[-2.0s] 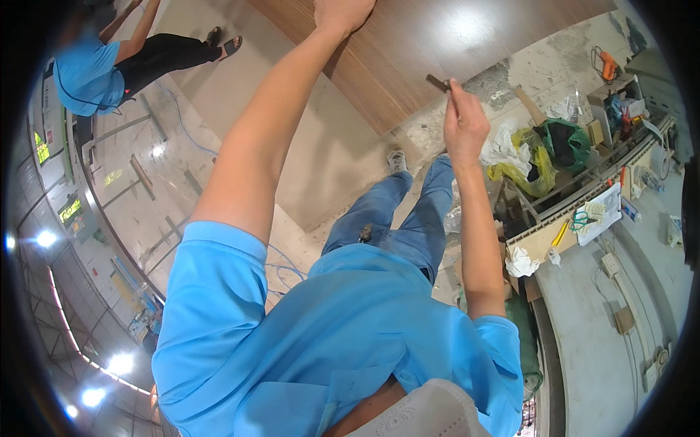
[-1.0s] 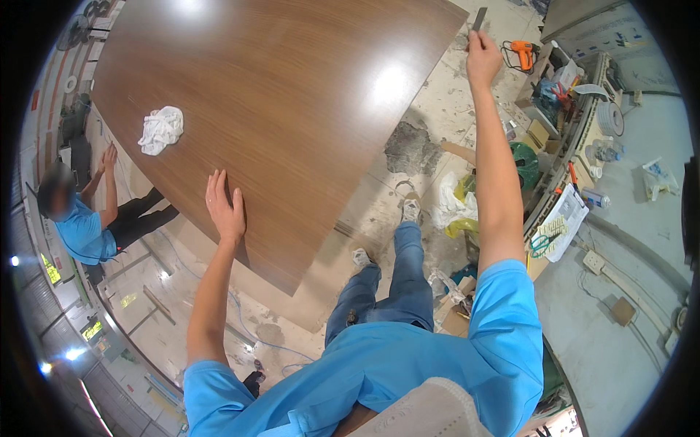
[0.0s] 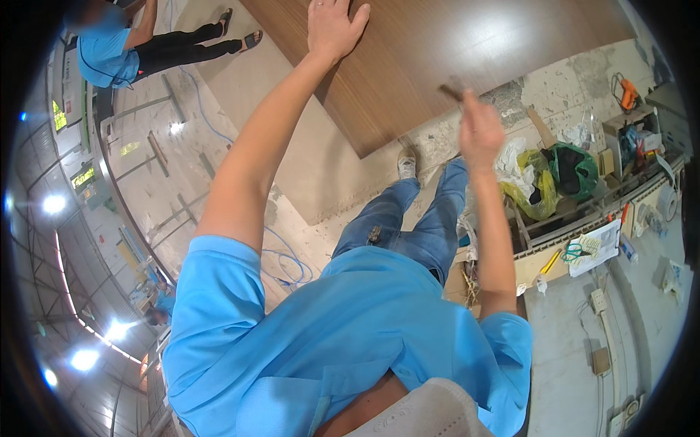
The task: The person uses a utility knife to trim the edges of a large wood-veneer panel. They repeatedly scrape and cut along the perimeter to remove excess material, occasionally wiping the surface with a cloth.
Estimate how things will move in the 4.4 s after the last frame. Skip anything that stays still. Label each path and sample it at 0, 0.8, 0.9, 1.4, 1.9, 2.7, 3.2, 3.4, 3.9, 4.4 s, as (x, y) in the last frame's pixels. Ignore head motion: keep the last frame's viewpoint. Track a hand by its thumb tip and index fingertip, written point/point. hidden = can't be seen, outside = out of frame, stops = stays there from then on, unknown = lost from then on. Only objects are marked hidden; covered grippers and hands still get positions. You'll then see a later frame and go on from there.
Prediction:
metal utility knife blade: (452, 94) (611, 47) (633, 43) (625, 34) (427, 108) (524, 190) (569, 211) (594, 189) (631, 80) (631, 44)
left hand: (364, 7)/outside (352, 13)/outside (350, 16)/outside (354, 17)/outside (369, 6)/outside (482, 82)/(502, 66) (556, 41)/(571, 32) (574, 38)/(588, 30) (606, 41)/(614, 31) (636, 72)/(630, 70)
right hand: (469, 112)/(467, 88) (602, 56)/(601, 54) (622, 48)/(623, 47) (620, 44)/(623, 43) (449, 123)/(443, 100) (514, 200)/(512, 198) (559, 215)/(555, 213) (586, 195)/(582, 192) (628, 90)/(624, 87) (633, 53)/(629, 55)

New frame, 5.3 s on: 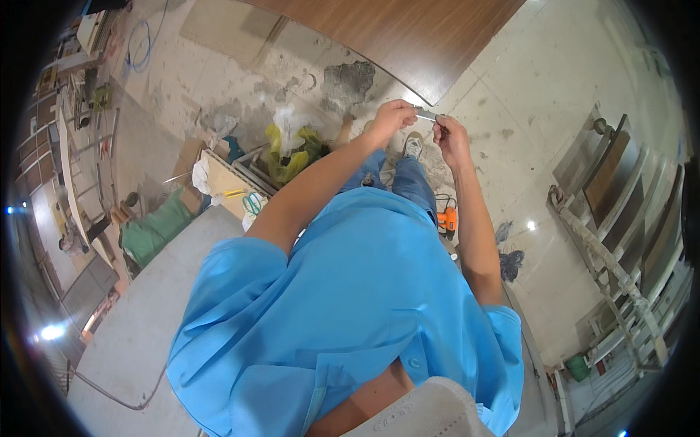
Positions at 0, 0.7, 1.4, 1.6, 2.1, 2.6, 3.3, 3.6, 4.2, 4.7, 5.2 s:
metal utility knife blade: (427, 115) (427, 108) (426, 107) (426, 107) (433, 100) (425, 106) (427, 107) (433, 104) (422, 107) (444, 106) (495, 94)
left hand: (415, 110)/(416, 112) (414, 104)/(415, 104) (414, 102)/(415, 103) (415, 103)/(414, 103) (417, 102)/(419, 100) (414, 104)/(413, 104) (414, 105)/(414, 106) (417, 108)/(418, 107) (411, 102)/(409, 101) (427, 94)/(425, 92) (444, 74)/(453, 56)
right hand: (440, 116)/(437, 120) (436, 106)/(433, 108) (436, 106)/(434, 111) (437, 106)/(434, 110) (443, 104)/(440, 108) (435, 103)/(434, 108) (436, 102)/(434, 106) (445, 105)/(441, 107) (431, 105)/(429, 107) (453, 113)/(452, 104) (500, 107)/(494, 105)

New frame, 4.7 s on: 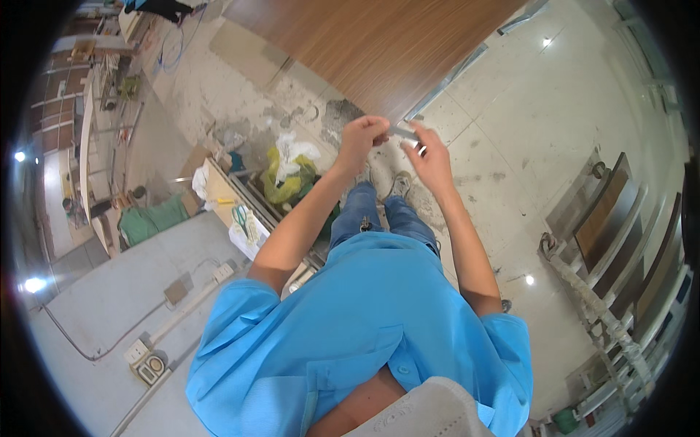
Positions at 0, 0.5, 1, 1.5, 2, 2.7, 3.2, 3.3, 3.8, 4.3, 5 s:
metal utility knife blade: (402, 133) (466, 126) (534, 157) (591, 80) (584, 7) hidden hidden hidden hidden hidden hidden
left hand: (386, 122)/(387, 120) (412, 106)/(422, 89) (463, 56)/(473, 41) (508, 22)/(508, 5) outside unknown
right hand: (410, 140)/(410, 132) (469, 138)/(465, 137) (533, 162)/(528, 160) (590, 86)/(585, 85) (591, 14)/(589, 13) unknown

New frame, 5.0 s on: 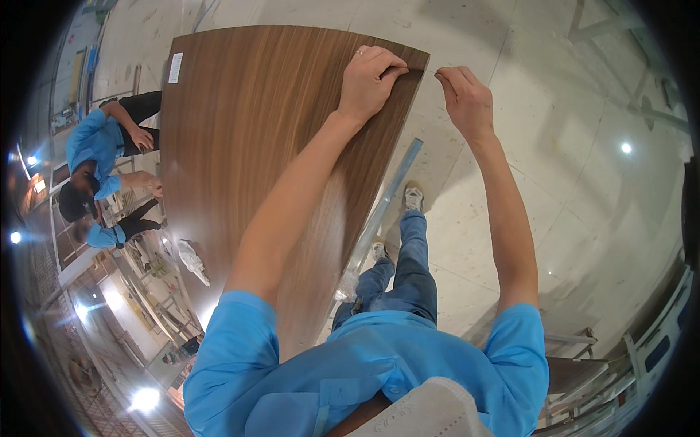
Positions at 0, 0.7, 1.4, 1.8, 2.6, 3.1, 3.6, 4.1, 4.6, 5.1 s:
metal utility knife blade: (422, 71) (425, 68) (387, 146) (369, 199) (392, 136) (364, 221) (345, 275) (381, 177) (345, 260) (325, 309)
left hand: (403, 64)/(402, 61) (405, 63)/(404, 61) (368, 147)/(368, 144) (351, 198)/(352, 196) (371, 137)/(374, 132) (348, 222)/(349, 219) (329, 275)/(330, 275) (361, 180)/(362, 177) (331, 260)/(331, 259) (315, 308)/(314, 308)
right hand: (439, 71)/(440, 69) (441, 71)/(442, 70) (407, 148)/(405, 145) (388, 203)/(384, 200) (409, 138)/(408, 136) (378, 226)/(377, 224) (360, 280)/(355, 278) (395, 185)/(394, 183) (360, 265)/(357, 264) (339, 311)/(335, 310)

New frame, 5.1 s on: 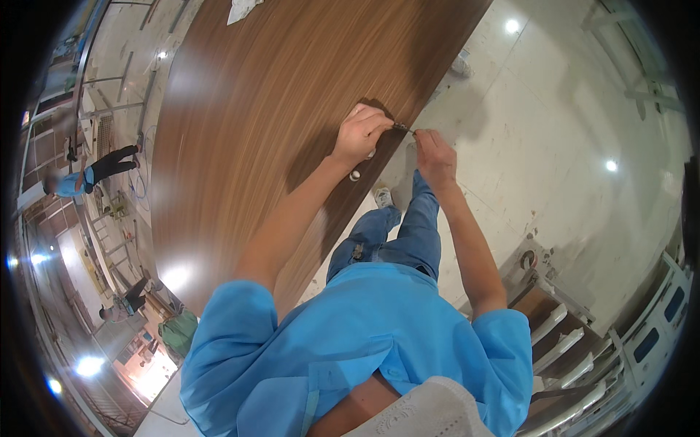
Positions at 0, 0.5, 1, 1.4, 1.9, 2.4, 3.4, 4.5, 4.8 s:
metal utility knife blade: (404, 128) (395, 140) (396, 144) (348, 214) (321, 266) (356, 210) (288, 317) (277, 332) (272, 340)
left hand: (388, 126)/(389, 122) (375, 140)/(378, 138) (380, 142)/(383, 139) (334, 214)/(336, 210) (309, 264)/(311, 263) (341, 208)/(343, 205) (279, 314)/(280, 314) (270, 331)/(270, 331) (266, 339)/(266, 339)
right hand: (420, 138)/(418, 132) (412, 157)/(406, 147) (410, 152)/(409, 148) (363, 220)/(361, 216) (338, 271)/(334, 265) (369, 215)/(368, 211) (302, 319)/(298, 316) (286, 336)/(283, 336) (280, 344)/(277, 343)

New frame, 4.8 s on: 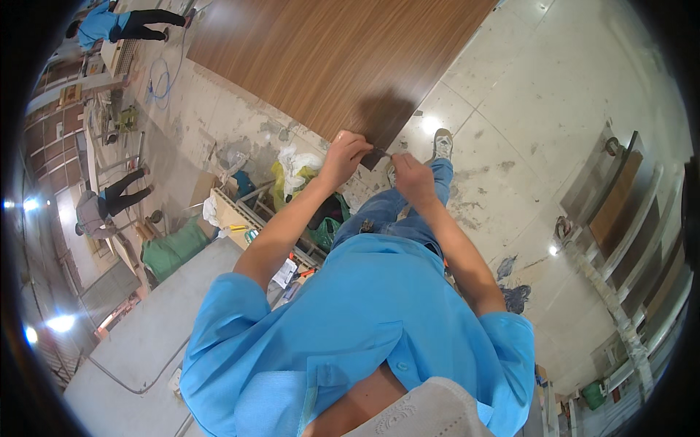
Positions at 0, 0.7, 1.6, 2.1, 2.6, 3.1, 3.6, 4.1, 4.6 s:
metal utility knife blade: (382, 152) (430, 137) (591, 50) (609, 13) hidden hidden hidden hidden hidden
left hand: (366, 153)/(369, 148) (421, 142)/(419, 121) outside outside unknown
right hand: (396, 165)/(393, 158) (440, 154)/(439, 153) (585, 52)/(583, 51) (606, 12)/(602, 10) unknown

